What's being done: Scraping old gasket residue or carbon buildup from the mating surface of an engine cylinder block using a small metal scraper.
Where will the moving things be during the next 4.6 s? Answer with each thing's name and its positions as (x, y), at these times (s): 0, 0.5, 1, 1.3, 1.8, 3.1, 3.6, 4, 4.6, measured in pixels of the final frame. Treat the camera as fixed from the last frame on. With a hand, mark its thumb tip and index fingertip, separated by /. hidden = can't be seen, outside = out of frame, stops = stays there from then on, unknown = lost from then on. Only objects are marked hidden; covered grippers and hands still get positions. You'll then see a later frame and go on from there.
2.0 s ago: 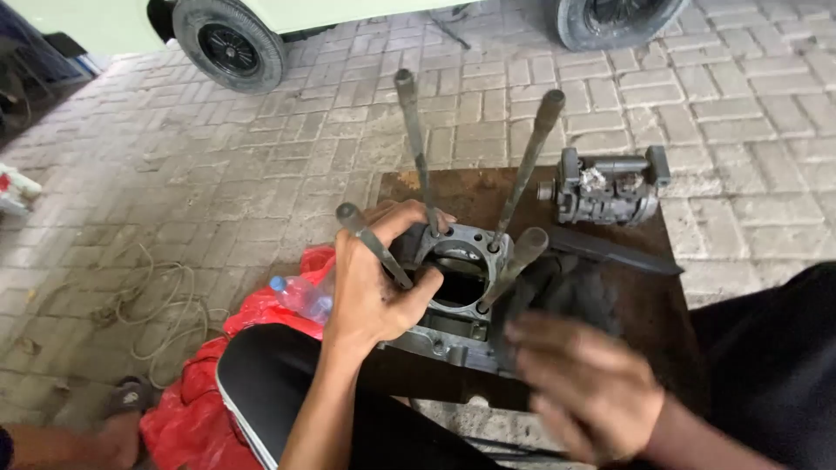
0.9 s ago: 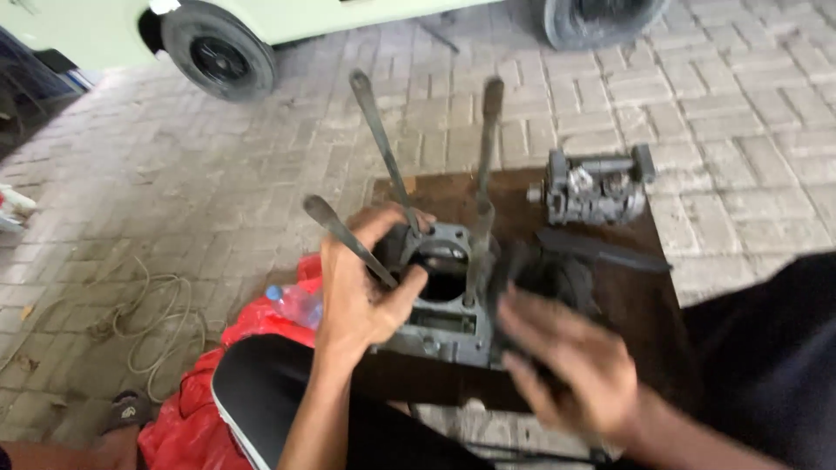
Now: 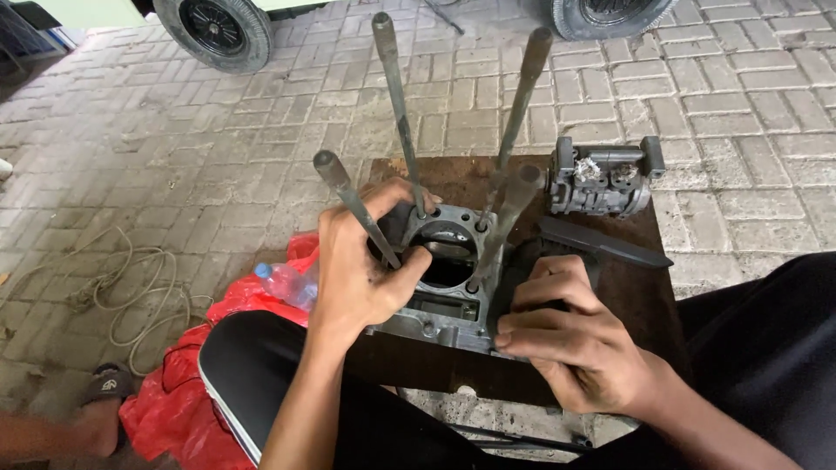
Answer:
gray engine block with four long studs: (447, 272) (450, 273) (433, 268) (430, 265) (437, 270) (438, 265) (445, 267) (449, 268) (452, 270)
black rag: (542, 281) (578, 300) (707, 266) (612, 323) (608, 327) (591, 319) hidden hidden hidden
thin metal scraper blade: hidden hidden hidden hidden hidden (559, 233) (531, 268) (528, 278) (533, 282)
left hand: (420, 249)/(432, 212) (420, 251)/(432, 214) (384, 247)/(404, 206) (376, 240)/(396, 203) (389, 242)/(398, 210) (393, 240)/(399, 209) (403, 243)/(410, 210) (411, 242)/(418, 208) (416, 242)/(421, 213)
right hand: (526, 349)/(503, 343) (632, 287)/(647, 292) (764, 183)/(764, 173) (584, 271)/(592, 269) (574, 279)/(587, 265) (574, 242)/(574, 286) (519, 288)/(521, 285) (511, 296)/(508, 291) (517, 293)/(511, 294)

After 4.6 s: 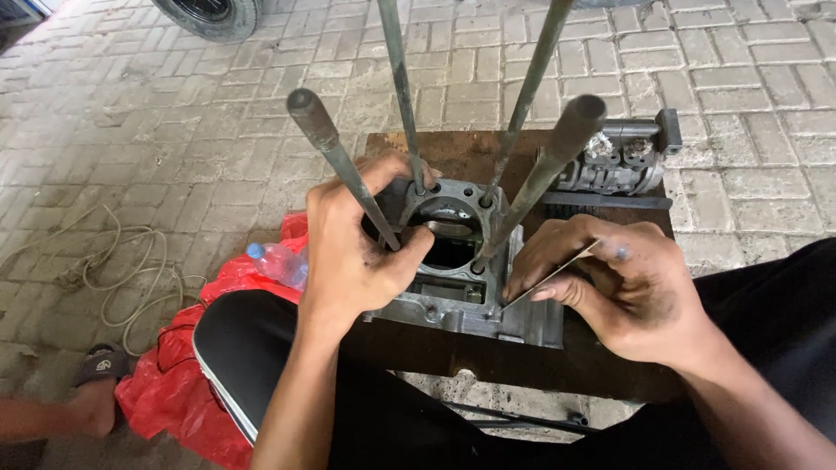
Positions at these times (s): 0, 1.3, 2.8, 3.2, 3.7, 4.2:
gray engine block with four long studs: (460, 258) (464, 266) (472, 271) (474, 276) (470, 273) (469, 268)
thin metal scraper blade: (551, 274) (541, 286) (544, 266) (559, 244) (537, 268) (535, 272)
left hand: (420, 229)/(426, 196) (427, 235)/(434, 197) (434, 244)/(444, 202) (439, 247)/(451, 202) (432, 242)/(445, 202) (430, 237)/(443, 195)
right hand: (535, 287)/(526, 287) (524, 303)/(518, 304) (546, 279)/(541, 297) (558, 247)/(551, 269) (545, 274)/(539, 294) (539, 281)/(529, 286)

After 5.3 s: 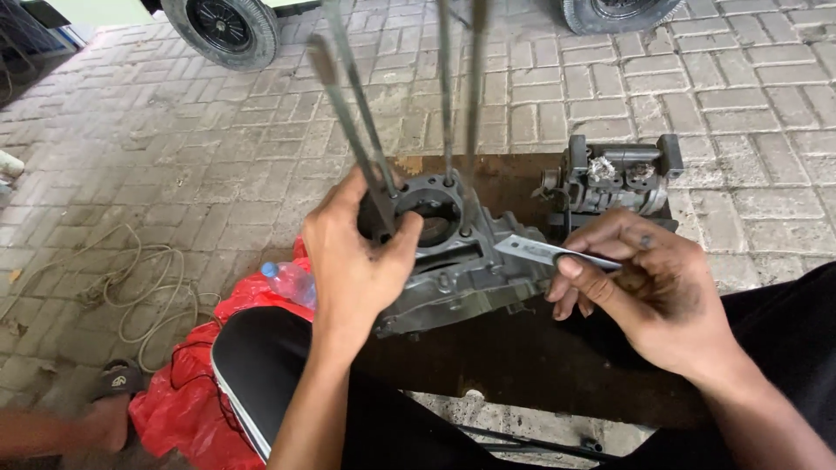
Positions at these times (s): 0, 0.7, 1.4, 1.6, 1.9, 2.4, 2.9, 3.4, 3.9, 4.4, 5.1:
gray engine block with four long studs: (451, 244) (451, 243) (484, 259) (479, 256) (466, 251) (466, 251) (468, 253) (474, 254) (478, 257) stops
thin metal scraper blade: (554, 255) (533, 267) (537, 315) (530, 316) (544, 307) (501, 316) (498, 310) (498, 305) (498, 312) (498, 318) (575, 251)
left hand: (406, 215)/(396, 199) (407, 221)/(382, 210) (465, 252)/(420, 220) (455, 234)/(419, 218) (436, 222)/(394, 223) (439, 231)/(398, 220) (442, 232)/(400, 219) (448, 232)/(402, 220) (448, 240)/(409, 220) (450, 242)/(416, 225) (469, 234)/(416, 222)
right hand: (565, 268)/(566, 264) (543, 288)/(544, 276) (537, 326)/(539, 307) (536, 328)/(538, 310) (542, 313)/(545, 299) (505, 328)/(511, 325) (508, 316)/(517, 329) (506, 315)/(521, 326) (510, 315)/(521, 325) (506, 321)/(519, 325) (579, 273)/(583, 267)

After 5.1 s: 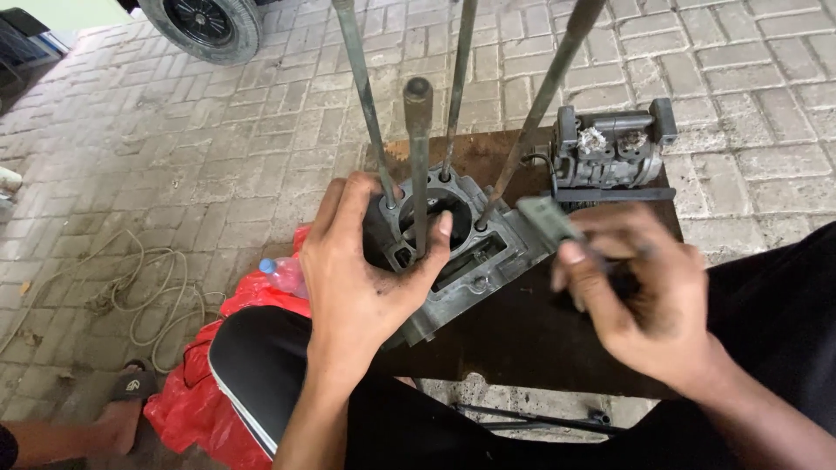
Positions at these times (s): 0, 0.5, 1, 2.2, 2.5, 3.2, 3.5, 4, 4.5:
gray engine block with four long studs: (462, 243) (453, 241) (464, 245) (457, 238) (459, 240) (454, 240) (447, 235) (456, 238) (461, 241)
thin metal scraper blade: (559, 228) (536, 278) (534, 281) (527, 278) (536, 278) (520, 320) (522, 289) (528, 280) (534, 280)
right hand: (563, 251)/(567, 244) (546, 285)/(531, 287) (531, 290)/(532, 302) (537, 290)/(530, 276) (533, 291)/(530, 274) (526, 335)/(523, 323) (519, 302)/(518, 288) (528, 288)/(529, 292) (527, 289)/(527, 282)

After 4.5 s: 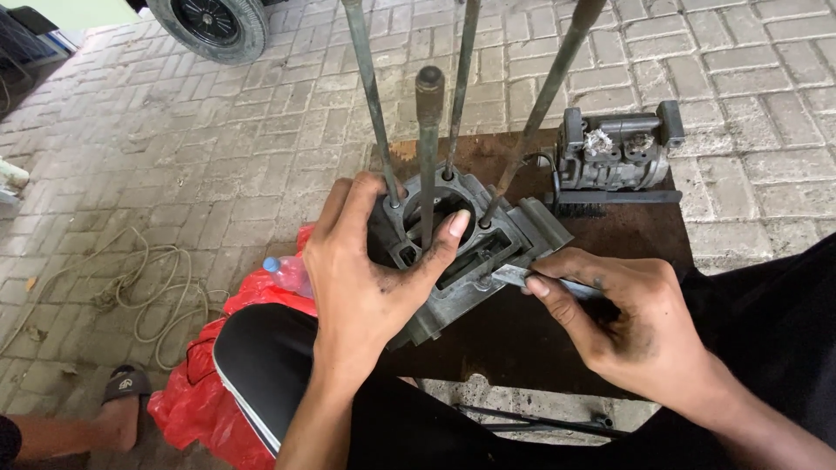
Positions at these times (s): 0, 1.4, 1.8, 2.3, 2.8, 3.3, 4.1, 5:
gray engine block with four long studs: (468, 242) (469, 241) (466, 240) (466, 239) (464, 239) (472, 243) (475, 245) (486, 256)
left hand: (460, 221)/(398, 208) (458, 220)/(397, 207) (456, 217)/(395, 205) (456, 219)/(393, 208) (456, 216)/(390, 208) (465, 224)/(402, 209) (467, 227)/(404, 211) (485, 258)/(421, 214)
right hand: (532, 290)/(532, 283) (529, 292)/(533, 291) (531, 295)/(531, 291) (533, 294)/(536, 298) (531, 285)/(534, 287) (532, 287)/(537, 288) (528, 290)/(534, 297) (537, 301)/(540, 300)

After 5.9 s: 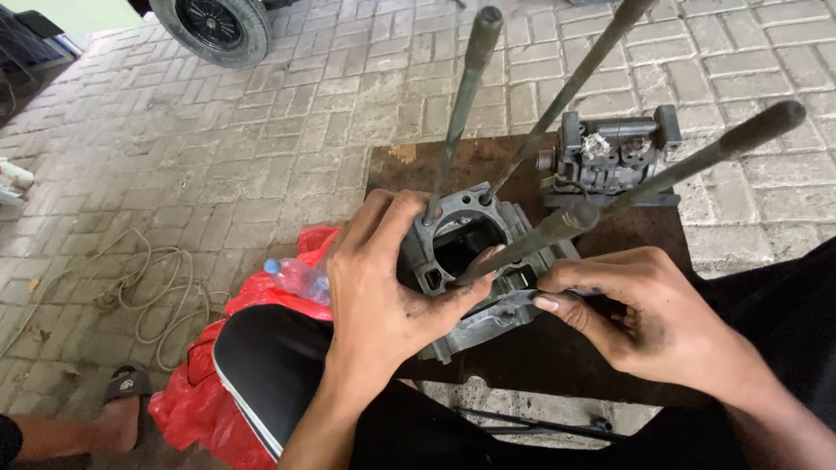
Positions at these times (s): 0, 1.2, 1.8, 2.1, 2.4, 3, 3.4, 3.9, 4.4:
gray engine block with four long studs: (483, 261) (487, 251) (441, 236) (429, 239) (430, 243) (440, 246) stops
thin metal scraper blade: (542, 298) (577, 245) (553, 258) (540, 261) stops
left hand: (491, 267)/(431, 215) (498, 244)/(430, 215) (451, 238)/(375, 217) (435, 242)/(363, 229) (435, 248)/(362, 230) (447, 251)/(371, 229) stops
right hand: (537, 309)/(535, 301) (572, 248)/(569, 247) (552, 261)/(556, 276) (536, 267)/(543, 282) (531, 271)/(537, 281) stops

